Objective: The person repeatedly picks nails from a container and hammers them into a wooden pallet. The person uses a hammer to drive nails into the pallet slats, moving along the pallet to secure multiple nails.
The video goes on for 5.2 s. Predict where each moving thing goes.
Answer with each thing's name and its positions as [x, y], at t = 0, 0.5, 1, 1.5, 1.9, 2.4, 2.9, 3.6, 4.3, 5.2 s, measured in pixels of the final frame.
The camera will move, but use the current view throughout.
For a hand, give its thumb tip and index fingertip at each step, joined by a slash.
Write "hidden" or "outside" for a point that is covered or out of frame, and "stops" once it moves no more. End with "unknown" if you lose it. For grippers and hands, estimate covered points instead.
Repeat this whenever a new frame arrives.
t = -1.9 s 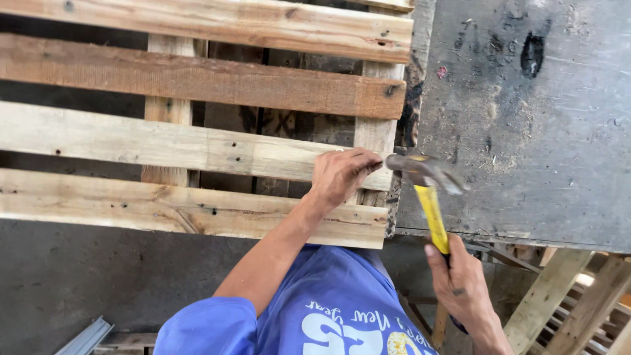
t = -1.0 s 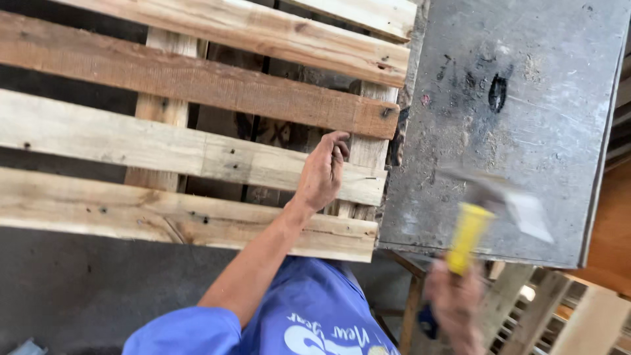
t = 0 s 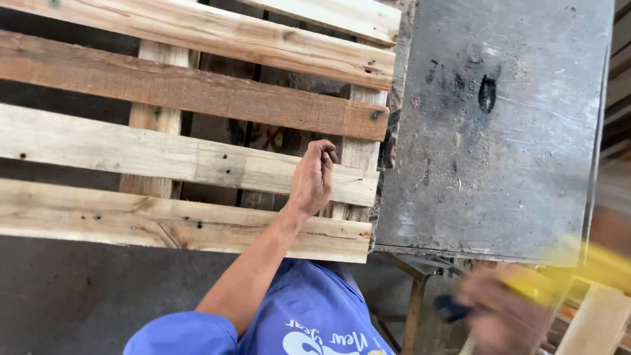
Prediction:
claw hammer with yellow and black handle: [552, 279] [478, 246] [389, 228] [374, 226] [375, 213] [365, 233] [403, 190] [385, 178] [408, 135] [386, 136]
bunch of dark metal nails: [330, 156] [329, 153] [317, 169] [308, 171] [344, 86] hidden hidden hidden hidden hidden
left hand: [331, 156]/[334, 149] [327, 149]/[330, 144] [315, 151]/[318, 144] [315, 149]/[321, 147] [355, 91]/[349, 85] [338, 112]/[343, 105] [336, 118]/[337, 112] [335, 128]/[343, 121] [336, 131]/[342, 122] [339, 129]/[332, 135]
right hand: [456, 267]/[454, 261] [437, 258]/[431, 257] [380, 250]/[387, 253] [365, 247]/[370, 249] [365, 235]/[368, 231] [357, 254]/[359, 257] [391, 210]/[390, 217] [376, 198]/[376, 203] [398, 156]/[394, 164] [381, 155]/[386, 163]

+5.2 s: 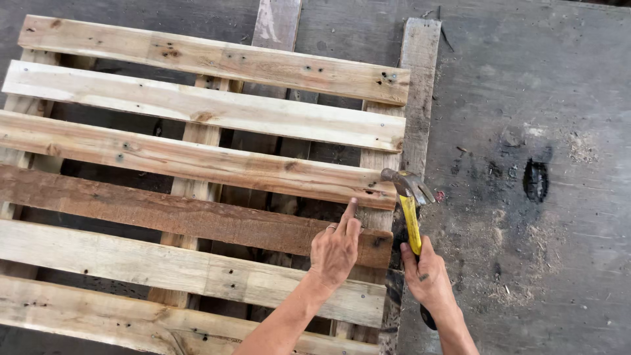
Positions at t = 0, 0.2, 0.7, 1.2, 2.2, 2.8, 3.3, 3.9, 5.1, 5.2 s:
claw hammer with yellow and black handle: [412, 226] [421, 221] [436, 161] [427, 156] [429, 251] [431, 236] [424, 283] [415, 290] [409, 292] [407, 291]
bunch of dark metal nails: hidden hidden hidden hidden hidden hidden hidden [349, 222] [342, 218] [327, 207]
left hand: [356, 225]/[348, 231] [356, 227]/[353, 227] [350, 231]/[348, 233] [353, 230]/[348, 229] [349, 236]/[344, 245] [359, 224]/[353, 225] [359, 217]/[355, 222] [359, 222]/[359, 216] [358, 217]/[358, 215] [349, 212]/[346, 212]
right hand: [406, 246]/[413, 255] [413, 242]/[419, 241] [434, 179]/[424, 182] [422, 171]/[418, 178] [420, 272]/[418, 274] [421, 258]/[423, 259] [417, 292]/[424, 293] [406, 311]/[412, 313] [403, 315]/[413, 320] [400, 312]/[411, 318]

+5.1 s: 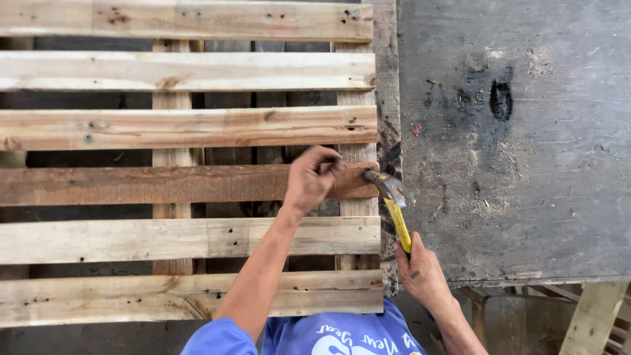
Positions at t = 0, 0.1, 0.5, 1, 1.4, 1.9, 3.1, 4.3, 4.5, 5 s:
claw hammer with yellow and black handle: [400, 226] [398, 225] [408, 220] [412, 228] [425, 222] [420, 217] [506, 282] [465, 206] [532, 275] [554, 306]
bunch of dark metal nails: [327, 166] [311, 157] [331, 160] [355, 164] [355, 171] [359, 173] [338, 147] [330, 142] stops
left hand: [342, 162]/[341, 160] [333, 158]/[330, 159] [310, 180]/[314, 172] [366, 168]/[364, 160] [358, 170]/[361, 163] [350, 176]/[366, 170] [337, 149]/[339, 147] [335, 146]/[333, 141] [330, 145]/[327, 141] [334, 148]/[332, 144]
right hand: [397, 247]/[407, 249] [394, 244]/[405, 248] [403, 241]/[413, 245] [405, 247]/[413, 249] [422, 245]/[413, 249] [419, 247]/[425, 255] [440, 254]/[447, 256] [455, 240]/[454, 246] [513, 264]/[499, 263] [471, 244]/[464, 247]

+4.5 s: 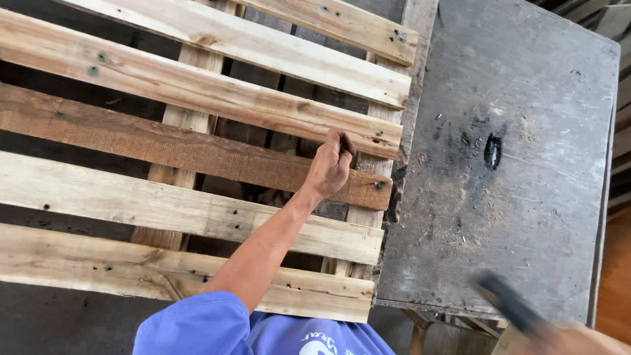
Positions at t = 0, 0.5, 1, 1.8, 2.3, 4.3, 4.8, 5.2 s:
claw hammer with yellow and black handle: [518, 311] [531, 341] [430, 256] [403, 243] [384, 243] [394, 244] [424, 213] [421, 175]
bunch of dark metal nails: [346, 147] [350, 150] [348, 148] [328, 137] [320, 172] [362, 119] [368, 126] [366, 132]
left hand: [345, 151]/[345, 146] [349, 155]/[349, 151] [351, 154]/[349, 148] [335, 143]/[332, 136] [320, 153]/[327, 148] [368, 126]/[372, 117] [377, 125]/[378, 121] [374, 130]/[376, 126]
right hand: [504, 299]/[487, 296] [465, 273]/[455, 275] [412, 257]/[411, 264] [404, 264]/[401, 279] [377, 263]/[373, 274] [394, 256]/[385, 259] [417, 233]/[405, 231] [417, 203]/[418, 202]

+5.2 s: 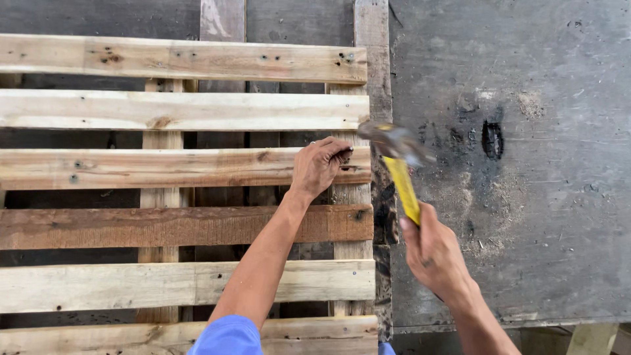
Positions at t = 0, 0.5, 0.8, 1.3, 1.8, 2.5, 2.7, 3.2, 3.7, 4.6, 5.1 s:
claw hammer with yellow and black handle: [404, 190] [391, 192] [608, 279] [573, 250] [601, 234] [409, 181] outside outside [577, 256] [357, 262] [370, 264]
bunch of dark metal nails: [342, 156] [343, 155] [320, 140] [307, 136] [304, 134] [307, 134] [304, 134] [305, 134] [304, 138] [295, 163] [324, 165]
left hand: [349, 152]/[350, 148] [348, 153]/[347, 150] [330, 139]/[331, 126] [317, 133]/[312, 129] [315, 131]/[309, 127] [312, 126]/[322, 133] [319, 135]/[313, 134] [319, 133]/[314, 131] [314, 134]/[310, 132] [294, 164]/[289, 142] [323, 163]/[326, 155]
right hand: [405, 222]/[409, 218] [395, 217]/[406, 218] [484, 237]/[484, 227] outside/[575, 236] [623, 257]/[584, 229] [406, 204]/[409, 209] [592, 233]/[563, 220] [615, 241]/[577, 225] [613, 278]/[576, 252] [357, 288]/[369, 287] [367, 284]/[375, 286]

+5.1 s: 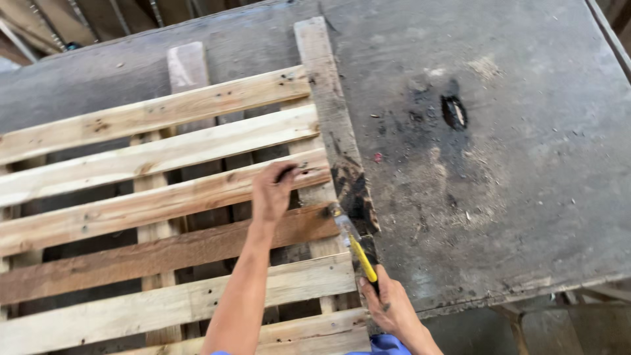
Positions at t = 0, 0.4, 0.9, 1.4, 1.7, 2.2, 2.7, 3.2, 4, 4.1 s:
claw hammer with yellow and black handle: [363, 259] [371, 257] [411, 215] [434, 207] [371, 199] [372, 207] [380, 196] [380, 188] [449, 197] [379, 191]
bunch of dark metal nails: [285, 174] [303, 171] [309, 174] [310, 170] [310, 170] [310, 170] hidden hidden hidden hidden
left hand: [294, 173]/[296, 166] [310, 171]/[313, 159] [318, 170]/[322, 166] [309, 168]/[312, 153] [271, 154]/[253, 133] [273, 152]/[255, 131] [274, 157]/[258, 134] [278, 156]/[262, 133] stops
right hand: [363, 280]/[373, 280] [368, 277]/[379, 279] [395, 248]/[395, 243] [412, 248]/[405, 240] [373, 223]/[385, 225] [365, 224]/[372, 228] [378, 221]/[383, 228] [382, 205]/[382, 213] [403, 211]/[401, 210] [386, 211]/[396, 219]

